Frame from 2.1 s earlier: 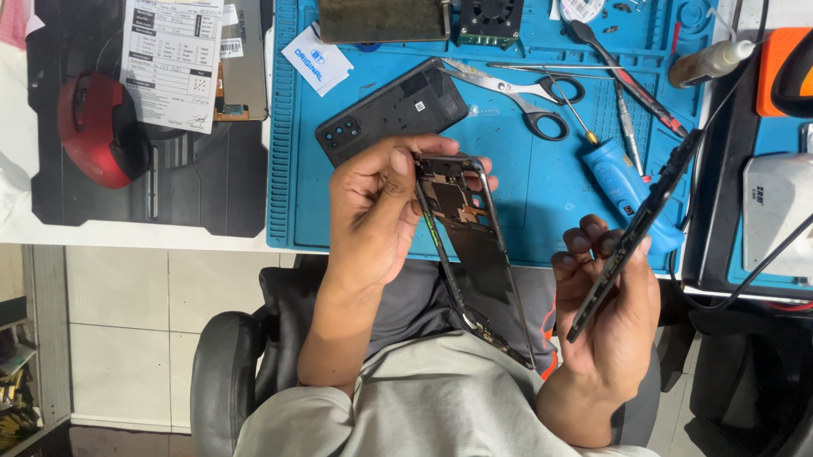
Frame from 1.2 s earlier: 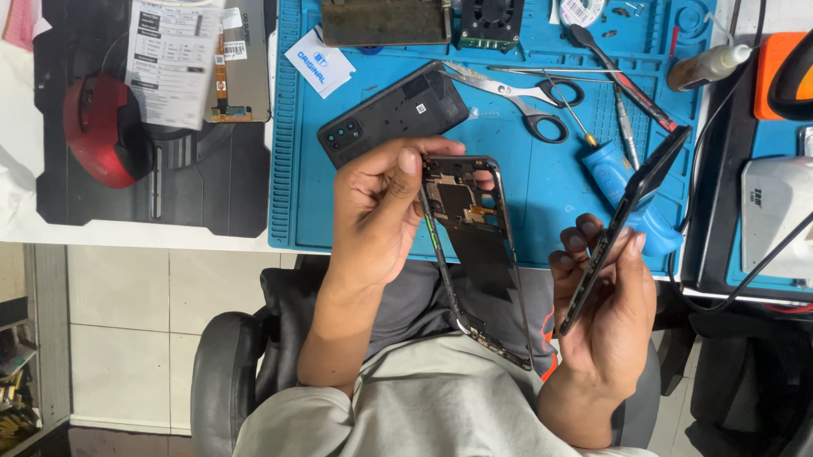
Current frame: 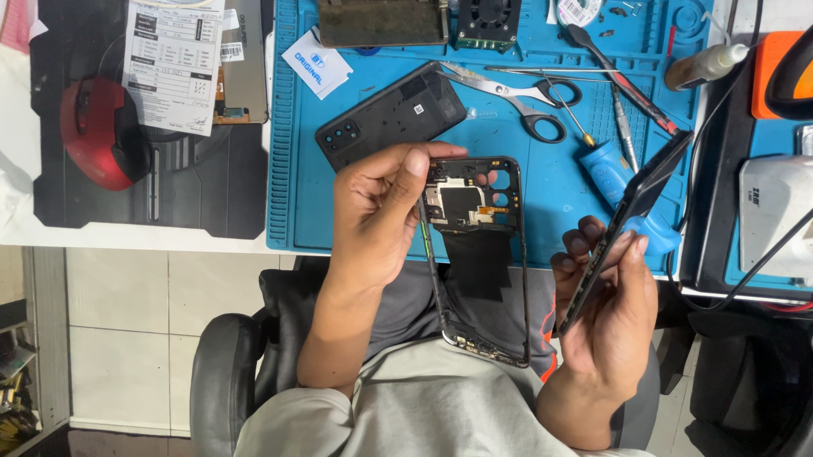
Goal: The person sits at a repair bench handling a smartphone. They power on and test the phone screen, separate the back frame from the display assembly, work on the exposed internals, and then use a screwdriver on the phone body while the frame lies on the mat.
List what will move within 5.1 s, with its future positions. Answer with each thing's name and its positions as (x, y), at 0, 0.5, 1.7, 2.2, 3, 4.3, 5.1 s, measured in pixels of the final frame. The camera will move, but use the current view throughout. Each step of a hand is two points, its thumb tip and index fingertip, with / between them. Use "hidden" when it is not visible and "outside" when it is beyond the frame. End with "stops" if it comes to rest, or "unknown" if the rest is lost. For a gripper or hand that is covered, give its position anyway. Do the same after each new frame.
black phone inner frame: (476, 258) (485, 205) (510, 136) (518, 131) (534, 136) (551, 125) (582, 224)
black smartphone display assembly: (625, 228) (589, 239) (515, 202) (522, 199) (539, 205) (554, 194) (578, 234)
left hand: (419, 160)/(457, 157) (431, 157)/(448, 137) (458, 144)/(483, 120) (476, 205)/(462, 117) (499, 224)/(492, 131) (523, 240)/(492, 125) (526, 272)/(532, 169)
right hand: (646, 245)/(611, 247) (636, 255)/(591, 234) (568, 220)/(551, 221) (578, 223)/(572, 219) (591, 229)/(582, 229) (603, 219)/(596, 217) (591, 213)/(605, 148)

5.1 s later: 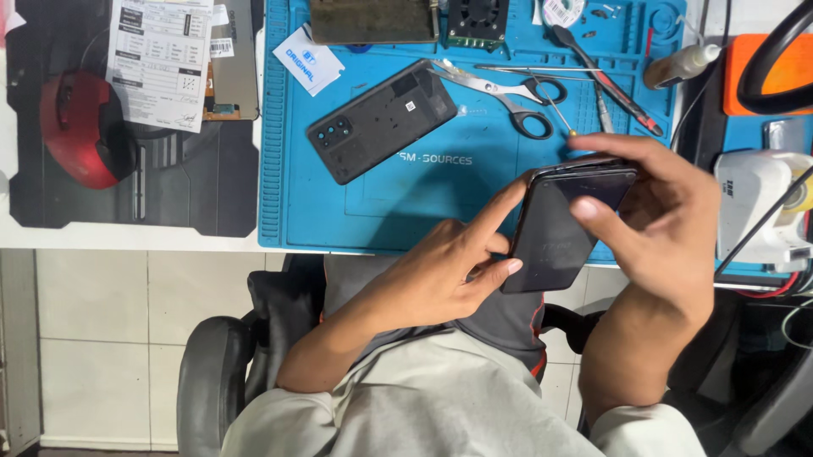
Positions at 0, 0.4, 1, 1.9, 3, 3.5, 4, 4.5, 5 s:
black phone inner frame: (569, 218) (568, 214) (575, 217) (567, 216) (571, 215) (570, 224) (564, 238) stops
left hand: (516, 267)/(519, 166) (513, 261)/(533, 148) (524, 263)/(524, 194) (547, 222)/(528, 212) (537, 238)/(523, 223) (551, 242)/(540, 223) (549, 247)/(538, 233) (553, 257)/(534, 237) (544, 260)/(537, 242)
right hand: (577, 207)/(588, 145) (544, 191)/(562, 165) (569, 190)/(580, 168) (568, 200)/(573, 181) (626, 180)/(631, 161) (611, 219)/(621, 177) (585, 251)/(605, 220) (591, 252)/(610, 226) (583, 248)/(607, 228)

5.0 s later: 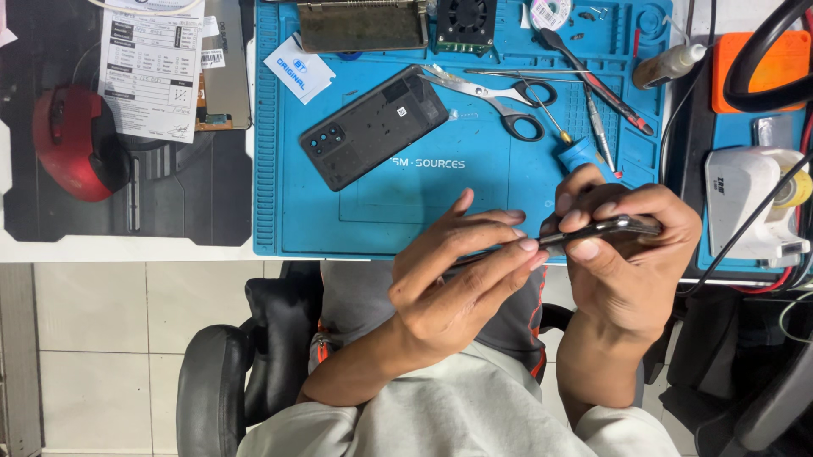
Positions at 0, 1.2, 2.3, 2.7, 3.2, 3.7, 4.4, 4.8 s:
black phone inner frame: (559, 237) (552, 227) (533, 222) (500, 214) (508, 232) (535, 243) hidden hidden
black smartphone display assembly: (559, 239) (549, 232) (534, 225) (500, 216) (508, 232) (535, 239) (463, 188) (442, 178)
left hand: (539, 261)/(531, 244) (520, 249)/(502, 220) (489, 221)/(481, 205) (457, 208)/(450, 195) (487, 244)/(475, 228) (501, 261)/(499, 248) (415, 183)/(414, 174) (400, 170)/(407, 164)
right hand: (577, 248)/(601, 228) (565, 220)/(588, 206) (548, 192)/(561, 148) (566, 172)/(570, 159) (545, 231)/(563, 191) (584, 243)/(586, 205) (499, 222)/(527, 192) (483, 222)/(500, 202)

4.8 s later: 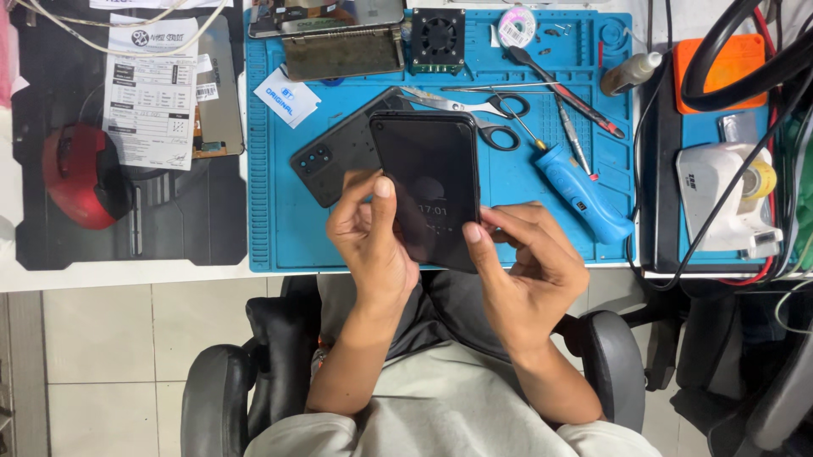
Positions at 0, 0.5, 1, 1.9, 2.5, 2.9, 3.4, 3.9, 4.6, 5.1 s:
black smartphone display assembly: (428, 190) (398, 167) (396, 152) (406, 152) (403, 174) (417, 181) (442, 198) (444, 202) (441, 205) (443, 209)
left hand: (388, 185)/(394, 179) (357, 163)/(375, 167) (349, 166)/(360, 165) (390, 173)/(381, 133) (409, 206)/(308, 137) (428, 227)/(333, 148) (436, 253)/(374, 163) (440, 247)/(382, 169) (451, 253)/(384, 166) (454, 260)/(387, 171)
right hand: (470, 230)/(485, 210) (449, 247)/(468, 240) (464, 234)/(474, 228) (441, 247)/(483, 180) (457, 237)/(477, 225) (455, 236)/(474, 222) (461, 256)/(485, 242) (459, 260)/(484, 247) (456, 262)/(483, 251) (454, 268)/(481, 257)

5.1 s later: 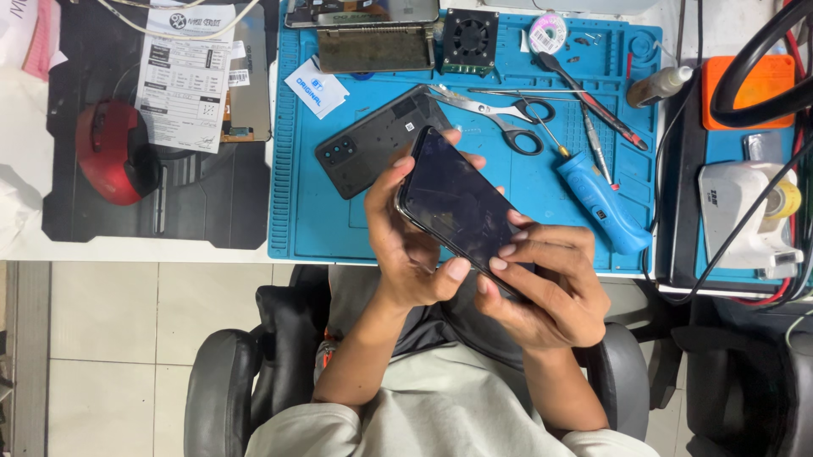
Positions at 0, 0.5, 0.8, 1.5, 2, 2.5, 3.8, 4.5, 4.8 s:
black phone inner frame: hidden hidden hidden (463, 261) (459, 275) (467, 283) stops
black smartphone display assembly: (462, 208) (462, 207) (475, 216) (468, 263) (465, 279) (472, 285) stops
left hand: (470, 260)/(411, 167) (455, 249)/(410, 169) (463, 232)/(421, 161) (500, 273)/(421, 201) (503, 284)/(428, 215) (506, 292)/(441, 221) (495, 286)/(426, 216) (501, 285)/(436, 215) (505, 283)/(450, 218)
right hand: (469, 268)/(497, 259) (470, 267)/(495, 259) (493, 258)/(516, 249) (514, 276)/(521, 259) (505, 279)/(514, 254) (514, 284)/(526, 270) (522, 294)/(509, 272) (521, 273)/(517, 279) (517, 266)/(520, 278)

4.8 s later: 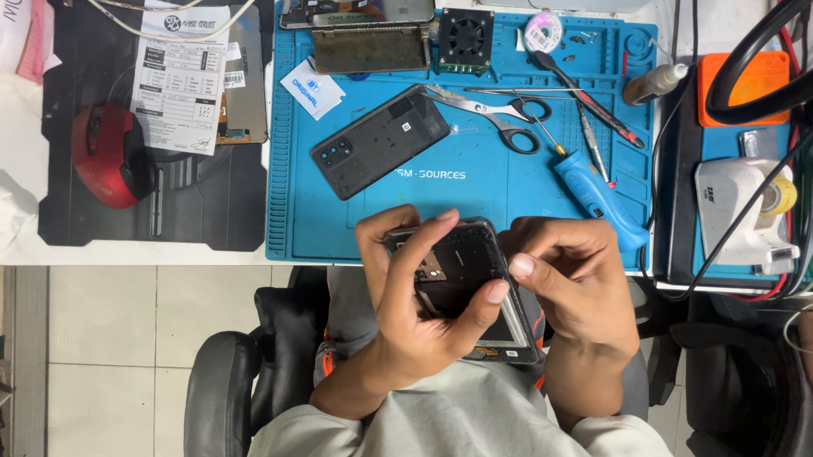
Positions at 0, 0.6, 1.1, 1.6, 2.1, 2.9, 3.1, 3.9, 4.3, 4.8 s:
black phone inner frame: (470, 286) (471, 287) (478, 286) (461, 246) hidden hidden hidden hidden hidden hidden
black smartphone display assembly: (473, 289) (473, 290) (480, 290) (465, 248) (470, 225) (534, 213) (536, 215) (521, 218) (515, 217) (514, 214)
left hand: (503, 282)/(448, 218) (506, 284)/(444, 214) (512, 281)/(455, 214) (458, 229)/(407, 154) (450, 232)/(443, 129) (492, 250)/(485, 235) (491, 252)/(486, 239) (489, 258)/(474, 239) (482, 250)/(464, 238) (470, 236)/(472, 135)
right hand: (515, 265)/(519, 277) (521, 269)/(520, 282) (526, 272)/(528, 283) (484, 304)/(494, 256) (455, 308)/(483, 265) (487, 297)/(576, 199) (486, 291)/(585, 208) (489, 294)/(572, 208) (482, 293)/(573, 203) (479, 288)/(569, 201)

